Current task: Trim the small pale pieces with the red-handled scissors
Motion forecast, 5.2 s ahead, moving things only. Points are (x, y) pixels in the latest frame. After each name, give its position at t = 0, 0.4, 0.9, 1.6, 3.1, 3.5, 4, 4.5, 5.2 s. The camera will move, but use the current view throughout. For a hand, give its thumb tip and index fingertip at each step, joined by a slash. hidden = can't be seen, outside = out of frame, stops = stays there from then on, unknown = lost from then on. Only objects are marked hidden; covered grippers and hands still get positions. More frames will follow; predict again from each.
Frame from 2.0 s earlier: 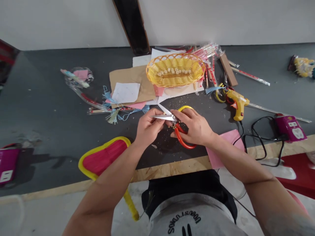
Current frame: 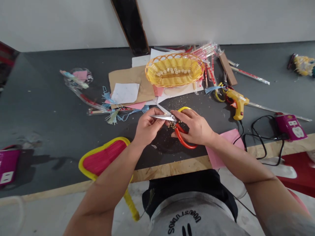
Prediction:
red and yellow handled scissors: (176, 121) (176, 121) (176, 120) (176, 123) (176, 121) (175, 123) (178, 122) (189, 108) (185, 109)
right hand: (172, 134)/(171, 112) (171, 134)/(170, 112) (171, 134)/(171, 112) (171, 135)/(171, 113) (170, 136)/(170, 112) (171, 136)/(171, 114) (173, 136)/(171, 114) (181, 116)/(184, 98) (180, 117)/(181, 101)

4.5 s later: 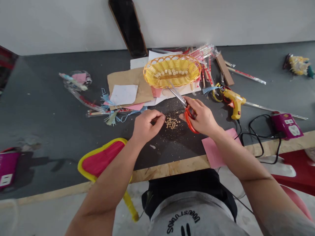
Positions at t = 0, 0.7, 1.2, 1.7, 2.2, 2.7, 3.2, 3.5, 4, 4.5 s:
red and yellow handled scissors: (187, 108) (182, 109) (175, 118) (175, 118) (174, 118) (175, 117) (174, 119) (174, 117) (178, 113) (174, 117)
left hand: (163, 117)/(164, 120) (165, 118)/(167, 120) (163, 112)/(157, 114) (164, 114)/(151, 110) (163, 113)/(148, 110) (161, 113)/(147, 109) (162, 113)/(148, 107) (161, 113)/(146, 108) (162, 112)/(153, 109) (162, 114)/(151, 110)
right hand: (179, 116)/(181, 98) (178, 117)/(178, 101) (171, 130)/(171, 111) (172, 127)/(171, 110) (175, 124)/(172, 110) (170, 128)/(172, 109) (171, 128)/(171, 111) (175, 124)/(171, 110) (175, 121)/(175, 106) (172, 126)/(171, 109)

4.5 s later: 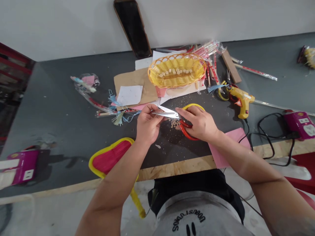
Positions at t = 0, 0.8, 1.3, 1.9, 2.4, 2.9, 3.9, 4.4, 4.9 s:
red and yellow handled scissors: (179, 117) (180, 114) (184, 111) (191, 107) (201, 99) (197, 103) (194, 103) (192, 104) (181, 115)
short pale wooden stick: hidden hidden hidden hidden hidden hidden hidden (170, 112) (151, 109)
left hand: (167, 114)/(156, 110) (166, 112)/(159, 110) (166, 112)/(164, 110) (167, 116)/(170, 114) (164, 116)/(165, 118) (172, 122)/(175, 123) (179, 119)/(181, 118) (177, 114)/(177, 115) (168, 112)/(158, 111)
right hand: (177, 125)/(175, 109) (180, 121)/(178, 108) (180, 118)/(181, 105) (184, 112)/(185, 99) (192, 104)/(194, 91) (188, 108)/(191, 94) (188, 108)/(187, 95) (186, 109)/(186, 96) (181, 121)/(177, 108)

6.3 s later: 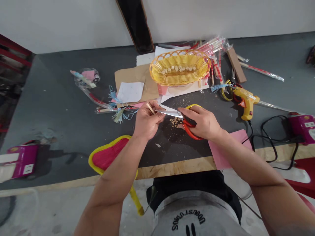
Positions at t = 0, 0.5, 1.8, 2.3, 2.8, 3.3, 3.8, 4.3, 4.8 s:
red and yellow handled scissors: (182, 117) (183, 114) (190, 108) (181, 115) (182, 114) (181, 114) (181, 115) (181, 116) (191, 106)
small pale wooden piece: hidden hidden hidden (165, 112) (167, 111) (167, 111) (166, 111) (167, 111) (172, 113)
left hand: (169, 113)/(157, 108) (170, 113)/(158, 109) (179, 125)/(182, 124) (169, 113)/(160, 113) (172, 111)/(166, 111) (168, 110)/(165, 109) (167, 110)/(164, 108) (168, 109)/(164, 109) (173, 114)/(171, 114)
right hand: (180, 124)/(177, 110) (182, 120)/(180, 108) (186, 112)/(186, 100) (180, 122)/(177, 107) (182, 118)/(179, 105) (181, 120)/(179, 107) (181, 120)/(178, 108) (181, 119)/(179, 108) (186, 112)/(187, 99)

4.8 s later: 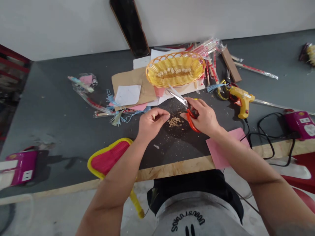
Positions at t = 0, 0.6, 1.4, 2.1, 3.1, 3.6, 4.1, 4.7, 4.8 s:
red and yellow handled scissors: (188, 107) (191, 104) (179, 116) (180, 117) (180, 113) (178, 118) (178, 119) (181, 114) (182, 112)
small pale wooden piece: (169, 114) (155, 105) (165, 115) (165, 113) (165, 113) (165, 115) (165, 115) (164, 112) (163, 111)
left hand: (170, 115)/(169, 115) (158, 104)/(161, 107) (168, 114)/(164, 113) (167, 114)/(164, 115) (168, 114)/(163, 113) (167, 115)/(161, 113) (168, 116)/(162, 114) (166, 113)/(162, 112) (166, 113)/(162, 111)
right hand: (183, 113)/(184, 100) (184, 112)/(186, 97) (176, 124)/(176, 109) (182, 120)/(178, 110) (178, 121)/(178, 106) (175, 128)/(174, 111) (175, 128)/(174, 112) (177, 122)/(177, 108) (177, 122)/(178, 106)

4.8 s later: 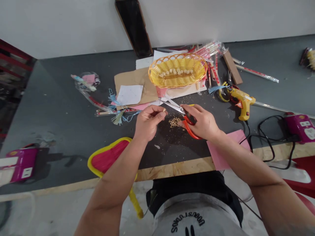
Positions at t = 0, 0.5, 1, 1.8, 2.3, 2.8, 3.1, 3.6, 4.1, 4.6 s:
red and yellow handled scissors: (183, 113) (180, 117) stops
small pale wooden piece: (165, 111) (167, 114) (168, 116) stops
left hand: (168, 113)/(164, 112) (171, 114)/(166, 113) (172, 116)/(166, 116) (171, 116)/(167, 116) (174, 119)/(167, 118) (172, 117)/(169, 117) stops
right hand: (178, 122)/(180, 107) (176, 128)/(177, 111) (175, 128)/(176, 112) (175, 127)/(176, 111) (175, 128)/(175, 113) (175, 128)/(176, 111) (175, 128)/(175, 112) (174, 127)/(182, 110) (174, 133)/(183, 113) (174, 129)/(183, 116)

